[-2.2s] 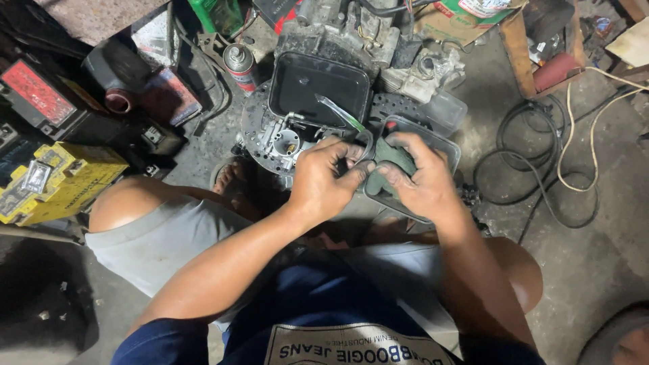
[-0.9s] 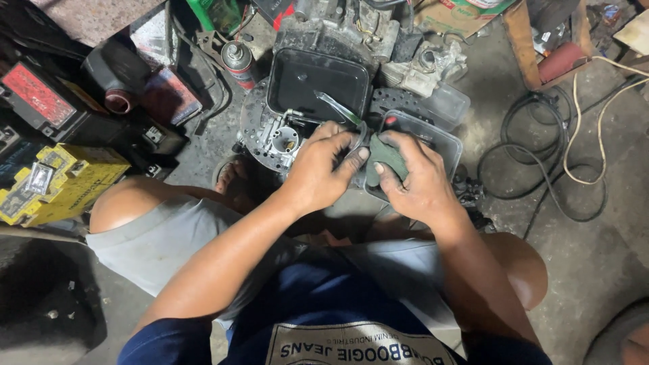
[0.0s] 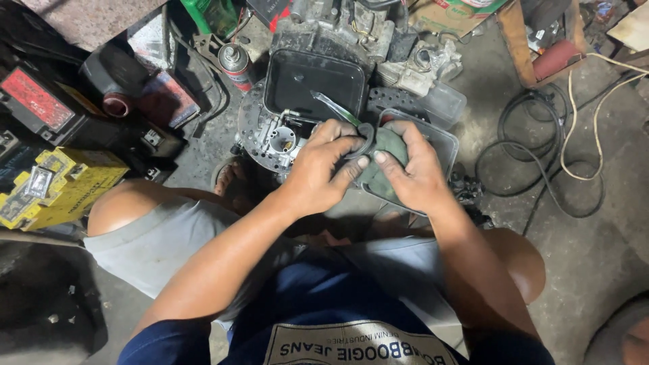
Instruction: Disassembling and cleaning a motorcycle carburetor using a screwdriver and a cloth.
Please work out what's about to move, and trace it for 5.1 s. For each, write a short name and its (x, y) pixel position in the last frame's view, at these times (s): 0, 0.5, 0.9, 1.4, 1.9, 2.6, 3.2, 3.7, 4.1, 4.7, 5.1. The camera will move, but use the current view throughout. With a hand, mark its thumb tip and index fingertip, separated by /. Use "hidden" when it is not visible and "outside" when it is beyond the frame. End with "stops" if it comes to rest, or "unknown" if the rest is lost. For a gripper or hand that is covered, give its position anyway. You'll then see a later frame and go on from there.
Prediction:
black carburetor slide with diaphragm and needle: (363, 142) (367, 145) (376, 144) (368, 142) (366, 144) (369, 147) (366, 147) (367, 153) (361, 153) (365, 151) (359, 152)
green cloth: (387, 155) (386, 163) (393, 166) (389, 160) (390, 157) (387, 169) (386, 163) (387, 173) (385, 168) (393, 161) (384, 172)
left hand: (366, 158)/(363, 149) (368, 160)/(367, 152) (369, 164)/(374, 151) (367, 156)/(372, 150) (367, 164)/(370, 154) (370, 162)/(380, 150) (370, 159)/(368, 167) (370, 173)/(381, 165) (369, 169)/(376, 164) (369, 170)/(385, 163) (365, 169)/(365, 170)
right hand: (375, 153)/(379, 128) (383, 149)/(381, 133) (390, 139)/(388, 125) (378, 151)/(384, 131) (372, 161)/(383, 131) (381, 156)/(380, 138) (370, 167)/(376, 141) (384, 158)/(380, 139) (376, 176)/(384, 148) (384, 162)/(384, 145) (378, 177)/(384, 153)

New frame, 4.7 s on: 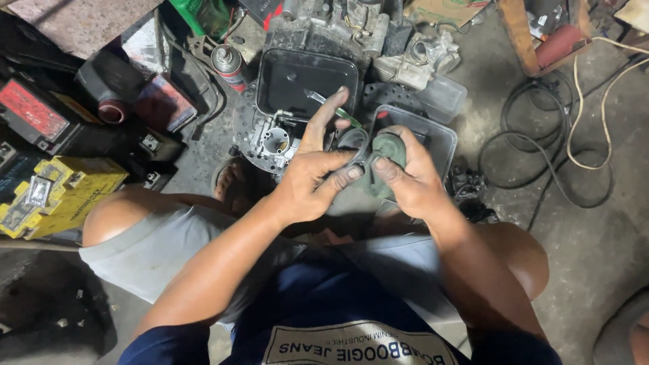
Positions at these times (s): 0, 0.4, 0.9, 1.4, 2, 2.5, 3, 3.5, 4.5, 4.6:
black carburetor slide with diaphragm and needle: (356, 148) (351, 149) (365, 162) (347, 136) (346, 133) (338, 139) (353, 155) (358, 148) (342, 123) (328, 105)
green cloth: (385, 157) (378, 168) (395, 154) (408, 157) (407, 177) (390, 181) stops
left hand: (360, 167)/(375, 159) (357, 166)/(357, 167) (369, 182)/(373, 175) (326, 139)/(342, 131) (324, 132)/(340, 129) (315, 127)/(334, 126) (330, 141)/(347, 147) (347, 159)/(341, 136) (338, 133)/(341, 104) (316, 122)/(328, 79)
right hand: (377, 158)/(377, 142) (371, 174)/(377, 150) (390, 142)/(386, 126) (413, 133)/(434, 129) (420, 158)/(433, 138) (393, 151)/(394, 147) (349, 168)/(357, 139) (355, 158)/(365, 135) (397, 133)/(400, 110) (427, 124)/(431, 106)

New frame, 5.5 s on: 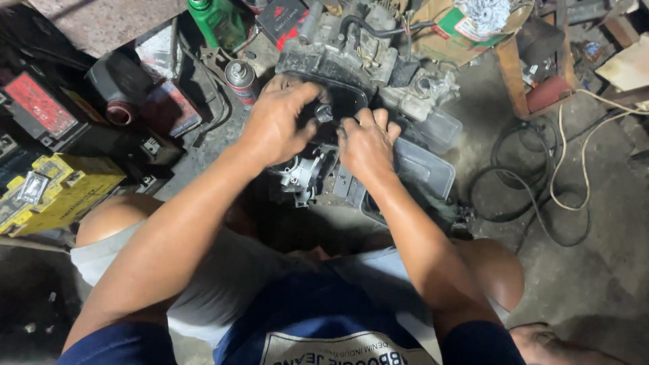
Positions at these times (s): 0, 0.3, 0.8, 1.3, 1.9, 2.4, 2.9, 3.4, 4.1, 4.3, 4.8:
black carburetor slide with diaphragm and needle: (319, 112) (301, 105) (301, 96) (301, 101) (302, 104) (302, 103) (303, 106) (305, 107) (304, 104) stops
green and clear toothbrush: (345, 124) (345, 122) (357, 116) (357, 121) (351, 117) (350, 116) (349, 118) (353, 118) (355, 115) stops
left hand: (316, 127)/(324, 98) (300, 116)/(309, 87) (310, 113)/(298, 82) (305, 111)/(309, 85) (306, 112)/(313, 86) (306, 110)/(313, 87) (310, 114)/(322, 97) (306, 113)/(320, 98) (307, 111)/(319, 97) (306, 112)/(316, 94) (306, 112)/(313, 84)
right hand: (342, 134)/(346, 128) (361, 145)/(367, 134) (380, 126)/(388, 128) (378, 132)/(389, 126) (371, 126)/(381, 121) (370, 125)/(379, 120) (375, 126)/(379, 120) (380, 126)/(384, 122) (384, 125)/(388, 120) (385, 127)/(391, 121) (386, 134)/(379, 115)

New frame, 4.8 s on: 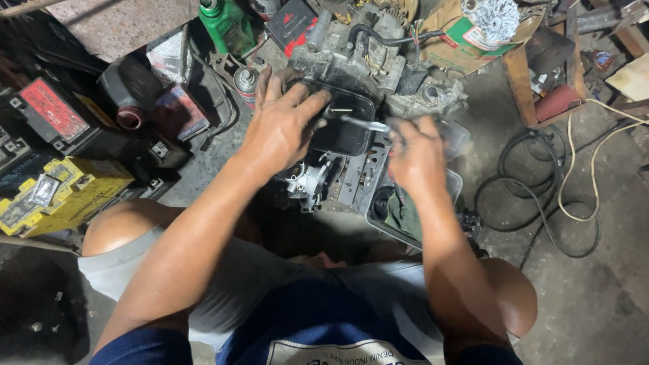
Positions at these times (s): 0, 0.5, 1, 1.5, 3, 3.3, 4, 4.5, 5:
black carburetor slide with diaphragm and needle: (321, 109) (331, 119) (343, 126) (367, 163) (380, 176) stops
green cloth: (406, 213) (406, 213) (424, 211) (441, 200) (408, 201) (412, 199) (426, 195) (420, 197) (411, 196)
left hand: (319, 119)/(327, 92) (328, 127)/(333, 104) (338, 138)/(345, 110) (372, 177)/(376, 150) (381, 187)/(386, 162) (379, 187)/(384, 163) (379, 186)/(385, 160) (384, 190)/(389, 162) (386, 186)/(392, 167)
right hand: (397, 142)/(390, 122) (430, 155)/(439, 153) (439, 208)/(440, 193) (435, 185)/(430, 175) (397, 189)/(390, 170) (396, 189)/(400, 169) (395, 182)/(402, 168) (391, 183)/(398, 168) (390, 183)/(393, 169)

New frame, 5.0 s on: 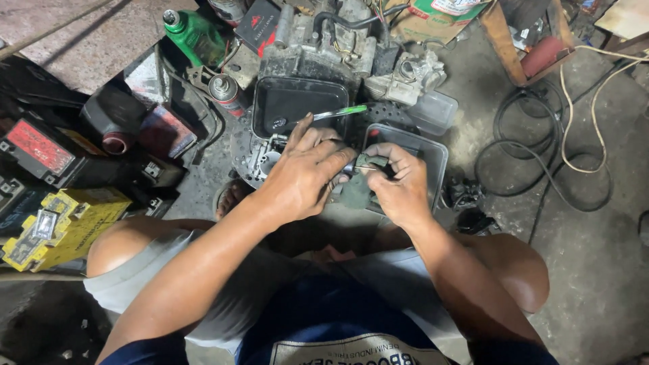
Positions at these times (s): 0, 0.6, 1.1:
right hand: (362, 170)/(362, 155) (371, 156)/(378, 141) (363, 169)/(364, 154)

